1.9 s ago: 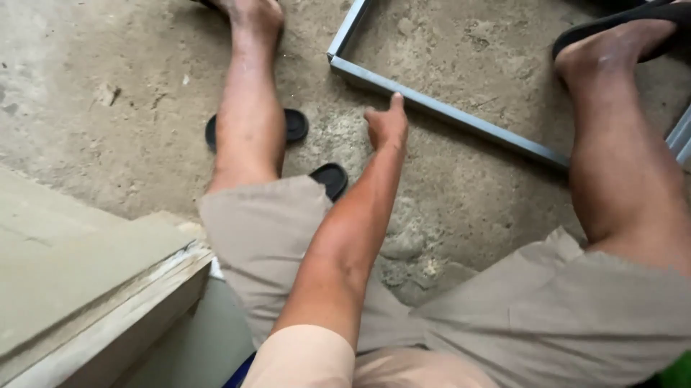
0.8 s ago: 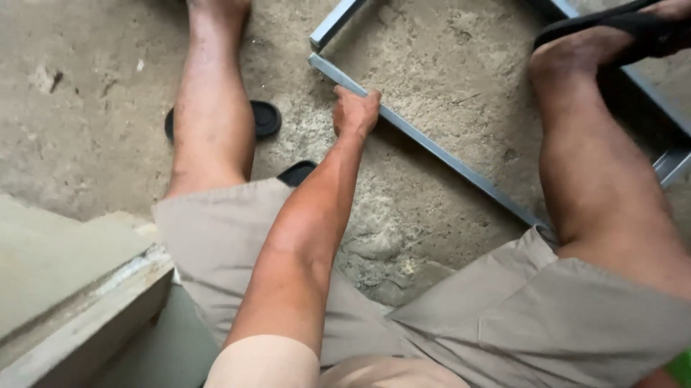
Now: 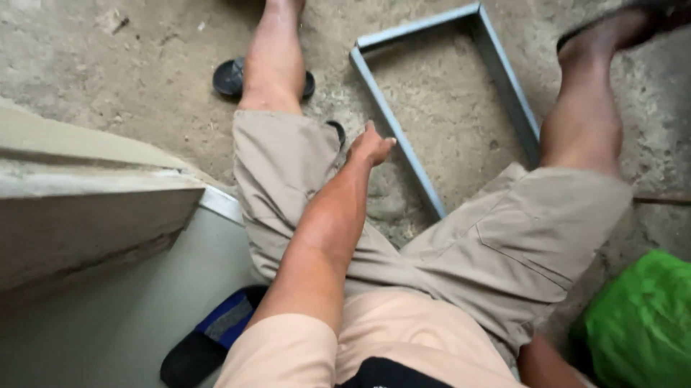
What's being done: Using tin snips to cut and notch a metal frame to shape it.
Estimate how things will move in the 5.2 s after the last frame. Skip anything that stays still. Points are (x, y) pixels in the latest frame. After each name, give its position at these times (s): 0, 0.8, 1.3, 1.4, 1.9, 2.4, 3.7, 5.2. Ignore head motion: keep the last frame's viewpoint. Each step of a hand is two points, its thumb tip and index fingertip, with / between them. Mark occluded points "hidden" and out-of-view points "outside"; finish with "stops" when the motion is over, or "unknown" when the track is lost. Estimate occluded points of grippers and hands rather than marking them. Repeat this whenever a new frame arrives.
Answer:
rectangular metal channel frame: (420, 175) (420, 175) (420, 175) (420, 175) (420, 175) (420, 175) (404, 186) (409, 178)
tin snips with yellow and black handles: hidden (563, 306) (484, 150) (444, 143) (400, 140) (411, 138) (414, 106) (406, 111)
left hand: (390, 137)/(369, 123) (402, 136)/(387, 120) (461, 134)/(460, 125) (439, 133)/(440, 128) (395, 122)/(395, 126) (407, 110)/(394, 121) (362, 105)/(341, 92) (362, 98)/(353, 94)
right hand: (461, 174)/(467, 162) (559, 281)/(563, 271) (560, 134)/(547, 121) (477, 152)/(479, 141) (402, 176)/(414, 131) (417, 169)/(413, 130) (425, 125)/(414, 103) (425, 128)/(406, 107)

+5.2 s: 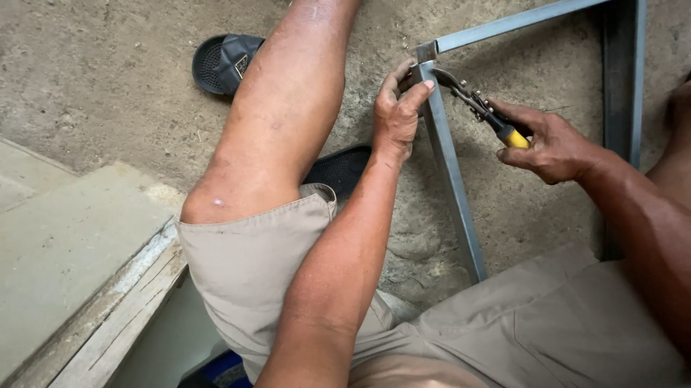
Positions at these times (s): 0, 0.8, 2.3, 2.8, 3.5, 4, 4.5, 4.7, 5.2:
rectangular metal channel frame: (458, 199) (456, 200) (455, 197) (454, 199) (453, 199) (461, 213) stops
tin snips with yellow and black handles: (489, 115) (490, 115) (495, 114) (492, 116) (491, 115) (487, 113) (477, 122) (478, 122) (472, 127)
left hand: (428, 88)/(414, 61) (435, 86)/(411, 63) (436, 93)/(411, 65) (435, 93)/(409, 67) (433, 93)/(409, 69) (437, 101)/(401, 86) (494, 105)/(488, 117) (486, 100)/(490, 124) (466, 107)/(484, 120)
right hand: (509, 159)/(491, 103) (508, 156)/(493, 99) (517, 157)/(490, 99) (512, 158)/(489, 101) (513, 155)/(492, 96) (508, 153)/(492, 93) (502, 160)/(493, 134) (501, 166)/(487, 124) (509, 188)/(506, 125)

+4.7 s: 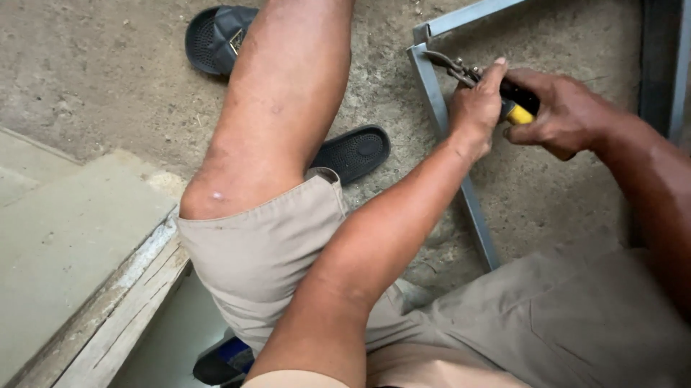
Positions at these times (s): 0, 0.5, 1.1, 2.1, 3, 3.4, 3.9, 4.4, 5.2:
rectangular metal channel frame: (470, 197) (470, 197) (470, 197) (470, 197) (470, 197) (488, 204) (459, 183) (458, 181) (469, 182)
tin snips with yellow and black handles: (492, 91) (486, 97) (486, 104) (490, 121) (521, 98) (501, 98) (497, 92) (494, 87) (519, 91)
left hand: (502, 65)/(507, 92) (480, 74)/(500, 88) (503, 89)/(508, 90) (512, 118)/(514, 116) (448, 108)/(404, 97) (442, 104)/(407, 81) (442, 102)/(406, 80) (448, 101)/(408, 81) (455, 100)/(412, 78)
right hand: (518, 139)/(503, 93) (526, 164)/(525, 93) (535, 167)/(530, 102) (519, 172)/(528, 143) (539, 154)/(552, 103) (525, 149)/(532, 91) (521, 143)/(524, 85) (535, 131)/(534, 77) (537, 141)/(541, 97)

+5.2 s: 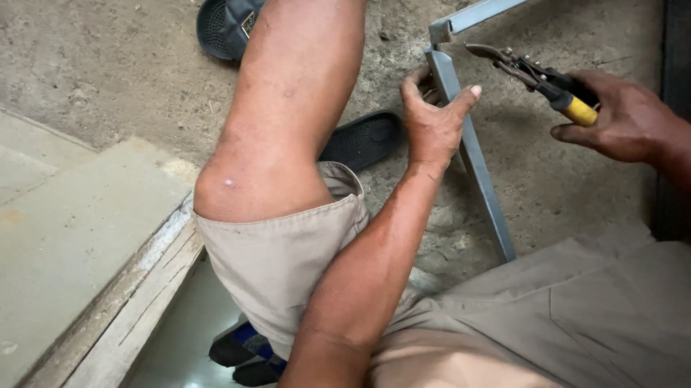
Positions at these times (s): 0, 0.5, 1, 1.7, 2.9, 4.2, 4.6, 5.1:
tin snips with yellow and black handles: (543, 82) (522, 87) (528, 87) (526, 86) (522, 94) (521, 71) (527, 80) (530, 89)
left hand: (473, 93)/(428, 70) (476, 95)/(430, 71) (476, 95)/(430, 71) (477, 96)/(431, 72) (477, 99)/(431, 73) (483, 98)/(433, 71) (478, 96)/(431, 71) (463, 72)/(416, 42)
right hand: (562, 136)/(567, 88) (548, 138)/(555, 83) (555, 139)/(559, 82) (554, 136)/(556, 84) (554, 122)/(565, 94) (563, 112)/(574, 51) (561, 127)/(575, 78) (545, 144)/(553, 103)

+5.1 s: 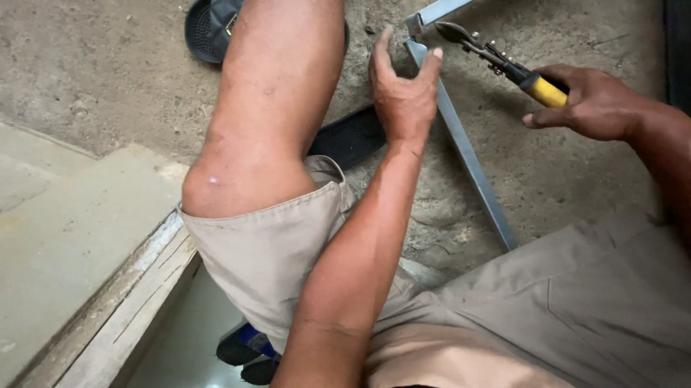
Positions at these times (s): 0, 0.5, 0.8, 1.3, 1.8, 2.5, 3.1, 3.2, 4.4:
rectangular metal channel frame: (478, 178) (477, 180) (477, 180) (477, 183) (477, 183) (440, 182) stops
left hand: (436, 56)/(388, 31) (450, 46)/(404, 18) (447, 44)/(411, 17) (446, 44)/(413, 22) (446, 44)/(412, 24) (506, 74)/(472, 65) (536, 66)/(539, 96) (535, 67)/(541, 97) (544, 59)/(519, 81)
right hand: (532, 123)/(538, 80) (528, 120)/(534, 77) (531, 117)/(540, 69) (529, 117)/(539, 70) (527, 123)/(528, 91) (536, 120)/(536, 75) (542, 129)/(544, 87) (544, 132)/(544, 90) (549, 123)/(545, 88)

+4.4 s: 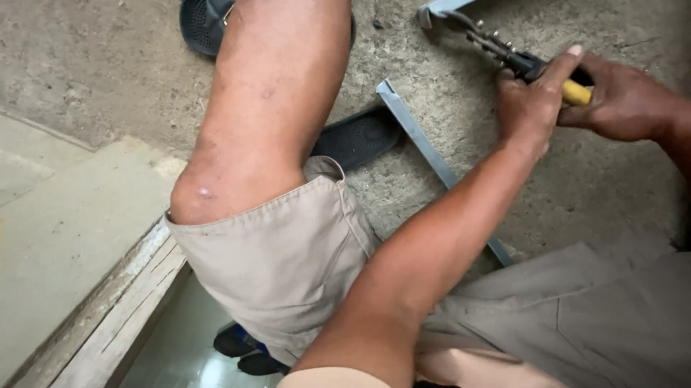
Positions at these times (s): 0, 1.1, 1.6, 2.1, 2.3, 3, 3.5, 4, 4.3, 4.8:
rectangular metal channel frame: (447, 176) (447, 176) (447, 176) (447, 176) (447, 176) (447, 176) (448, 189) (444, 187) (451, 192) (462, 199)
tin snips with yellow and black handles: (520, 63) (521, 49) (515, 61) (518, 56) (529, 60) (572, 56) (573, 67) (571, 65) (578, 67) (590, 73)
left hand: (567, 51)/(537, 73) (558, 41)/(505, 58) (564, 44)/(563, 68) (557, 48)/(552, 80) (578, 61)/(550, 83) (473, 26)/outside outside outside outside outside/(467, 12)
right hand: (568, 120)/(567, 79) (582, 117)/(573, 62) (570, 120)/(563, 77) (571, 112)/(567, 71) (571, 120)/(572, 77) (629, 131)/(615, 123) (609, 143)/(610, 135) (610, 139)/(609, 130) (605, 135)/(604, 137) (610, 143)/(613, 151)

